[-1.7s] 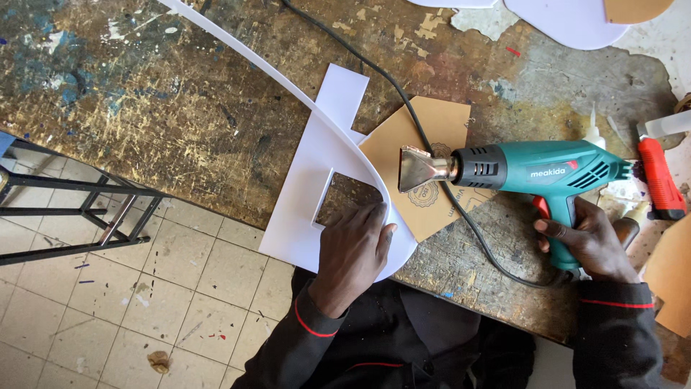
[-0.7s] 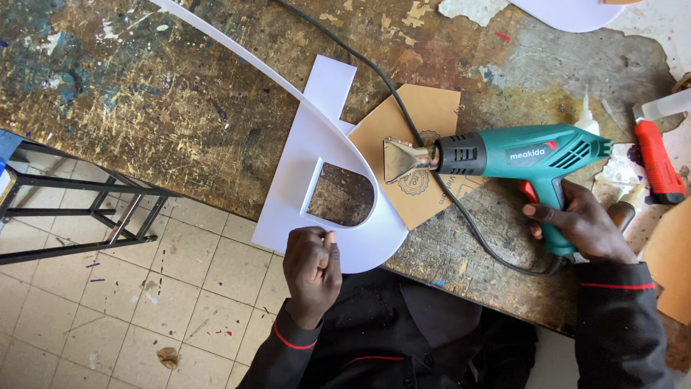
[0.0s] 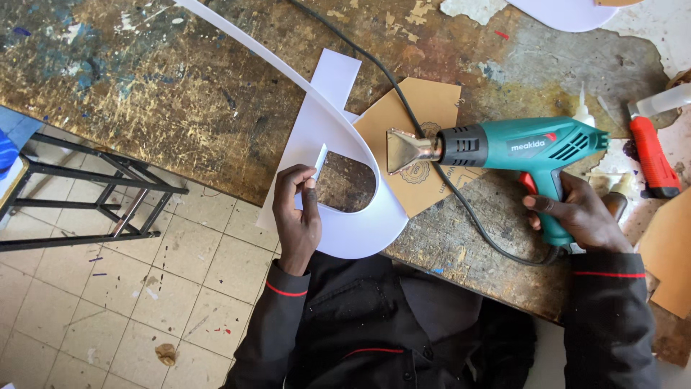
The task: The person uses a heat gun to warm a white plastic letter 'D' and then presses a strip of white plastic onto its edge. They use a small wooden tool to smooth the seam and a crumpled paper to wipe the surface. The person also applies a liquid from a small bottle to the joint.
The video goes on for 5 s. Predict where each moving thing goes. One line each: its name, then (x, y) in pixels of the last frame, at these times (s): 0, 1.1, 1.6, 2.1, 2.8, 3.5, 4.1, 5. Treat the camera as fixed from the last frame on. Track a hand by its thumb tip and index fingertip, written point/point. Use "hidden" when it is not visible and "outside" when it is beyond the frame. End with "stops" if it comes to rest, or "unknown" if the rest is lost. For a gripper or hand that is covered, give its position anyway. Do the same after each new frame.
teal heat gun: (526, 145) (521, 138) (531, 141) (530, 136) (534, 141) (544, 140) (645, 147) (636, 83)
long white plastic strip: (302, 83) (305, 82) (306, 86) (312, 89) (266, 106) (310, 94) (281, 77) (248, 59)
left hand: (307, 182)/(315, 171) (325, 170)/(323, 139) (360, 149)/(332, 140) (355, 151)/(335, 133) (337, 124)/(317, 120) (315, 150)/(320, 149) (314, 168)/(315, 159) (318, 168)/(320, 155)
right hand: (524, 201)/(530, 192) (522, 199)/(525, 190) (523, 201)/(528, 191) (523, 198)/(530, 188) (525, 198)/(534, 188) (530, 194)/(537, 185) (577, 199)/(582, 182) (550, 132)/(566, 112)

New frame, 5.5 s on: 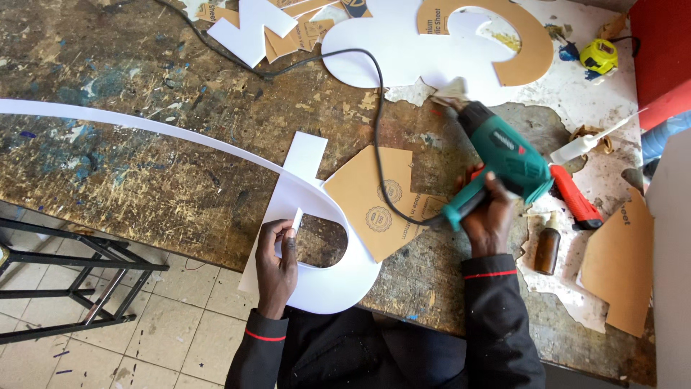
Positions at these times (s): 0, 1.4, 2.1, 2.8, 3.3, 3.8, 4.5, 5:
teal heat gun: (504, 149) (411, 148) stops
long white plastic strip: (227, 148) (243, 160) (253, 162) (255, 188) (249, 199) (247, 202) stops
white plastic letter: (285, 201) (315, 271) (305, 244) (317, 216) stops
left hand: (290, 232)/(291, 221) (348, 207)/(346, 190) (343, 196)/(344, 182) (351, 199)/(343, 208) (354, 199)/(358, 179) (362, 206)/(366, 188) (357, 206)/(363, 194) (355, 206)/(360, 200)
right hand: (487, 174)/(483, 165) (375, 272)/(384, 222) (375, 256)/(379, 224) (370, 258)/(380, 220) (370, 259)/(380, 220) (370, 258)/(381, 220) stops

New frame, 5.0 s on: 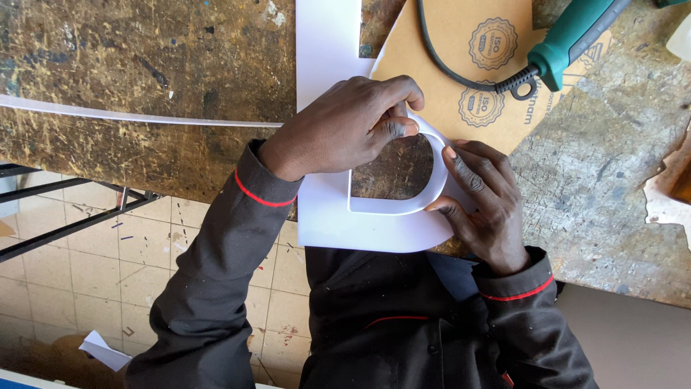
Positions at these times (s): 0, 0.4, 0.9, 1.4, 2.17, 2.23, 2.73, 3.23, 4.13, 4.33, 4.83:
long white plastic strip: (221, 123) (217, 124) (216, 122) (216, 123) (209, 60) (209, 60) (209, 60) (209, 60) (209, 60) (209, 60) (179, 71)
white plastic letter: (324, 189) (324, 189) (324, 189) (324, 189) (324, 189) (324, 189) (324, 189) (324, 189) (324, 189) (324, 189) (330, 168)
crumpled brown paper: hidden hidden hidden hidden hidden hidden hidden hidden (622, 113) (436, 63) (387, 95)
left hand: (403, 123)/(411, 111) (408, 123)/(407, 123) (408, 128)/(411, 115) (411, 125)/(401, 116) (453, 79)/(441, 89) (467, 67)/(466, 66) outside (649, 231)/(661, 139) (631, 184)/outside (429, 101)/(461, 20) (389, 123)/(396, 84)
right hand: (432, 202)/(445, 151) (433, 201)/(446, 151) (434, 202)/(446, 152) (511, 176)/(538, 130) (666, 42)/outside (663, 42)/outside outside outside (611, 120)/(653, 83) (494, 143)/(567, 73) (387, 219)/(470, 137)

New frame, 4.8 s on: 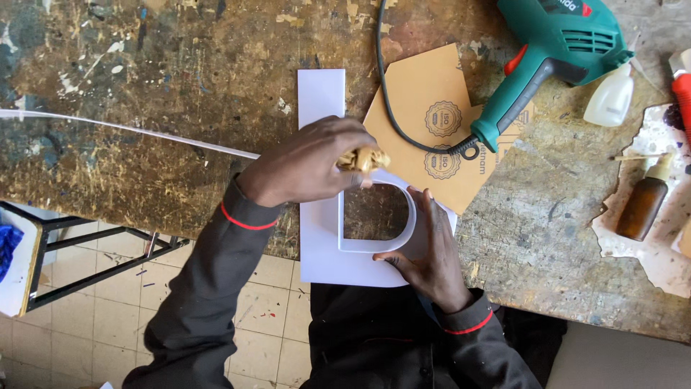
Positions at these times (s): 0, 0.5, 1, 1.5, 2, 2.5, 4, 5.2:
long white plastic strip: (216, 147) (226, 154) (229, 155) (229, 165) (226, 162) (228, 170) (227, 189) (225, 189)
left hand: (365, 180)/(370, 152) (376, 174)/(388, 154) (379, 182)/(382, 154) (375, 187)/(372, 163) (375, 184)/(372, 161) (378, 186)/(369, 170) stops
right hand: (373, 255)/(429, 188) (374, 255)/(435, 187) (377, 256)/(429, 190) (377, 253)/(431, 189) (375, 253)/(411, 190) (388, 266)/(402, 179) stops

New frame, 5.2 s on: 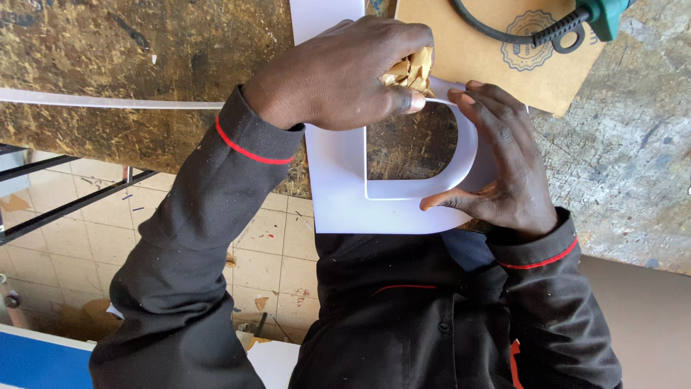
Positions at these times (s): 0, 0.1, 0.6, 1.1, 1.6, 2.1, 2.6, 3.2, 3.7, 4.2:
long white plastic strip: (189, 105) (189, 105) (180, 109) (178, 113) (187, 113) (199, 107) (201, 86) (215, 52) (217, 48) (223, 44)
white plastic letter: (336, 149) (336, 149) (336, 149) (333, 155) (342, 159) (351, 149) (351, 158) stops
small white glue bottle: outside outside outside outside outside outside (630, 118) (565, 87) (560, 83) (566, 95)
left hand: (415, 105)/(398, 76) (415, 104)/(400, 77) (414, 105)/(393, 77) (412, 108)/(390, 79) (427, 105)/(410, 87) (430, 99)/(415, 89) (424, 99)/(419, 83) (415, 103)/(427, 81) (415, 103)/(428, 81) (414, 101)/(434, 79)
right hand: (423, 208)/(458, 96) (423, 208)/(457, 94) (455, 167)/(437, 132) (471, 105)/(435, 110) (573, 92)/(539, 84) outside (615, 133)/(625, 104) (550, 97)/(563, 73) (549, 92)/(553, 71) (554, 109)/(562, 82)

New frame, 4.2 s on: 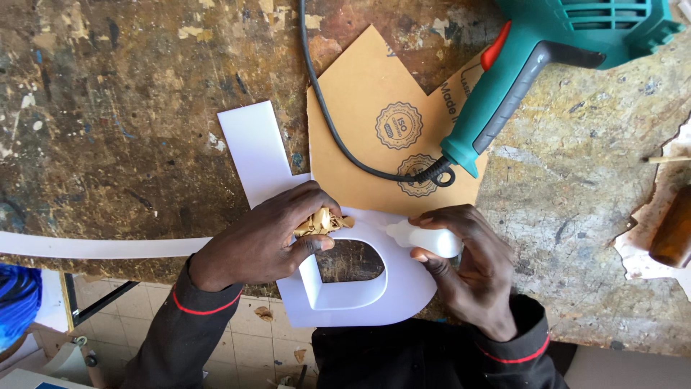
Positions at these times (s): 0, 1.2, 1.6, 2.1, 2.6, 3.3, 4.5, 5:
long white plastic strip: (167, 247) (148, 266) (155, 290) (155, 304) (156, 289) (161, 276) stops
small white glue bottle: (428, 239) (455, 266) (555, 250) (538, 179) stops
brown spray bottle: (675, 229) (675, 229) (675, 229) (627, 258) (579, 286) (425, 256) (525, 274) (500, 309)
left hand: (325, 241)/(341, 220) (332, 247)/(332, 231) (333, 249)/(337, 226) (340, 257)/(337, 225) (334, 245)/(331, 214) (334, 242)/(339, 216) (331, 243)/(333, 218) (327, 244)/(337, 206)
right hand: (418, 252)/(427, 226) (454, 273)/(465, 248) (514, 248)/(559, 231) (620, 187)/outside (543, 292)/(572, 272) (419, 228)/(403, 257) (513, 263)/(511, 256) (352, 338)/(371, 267)

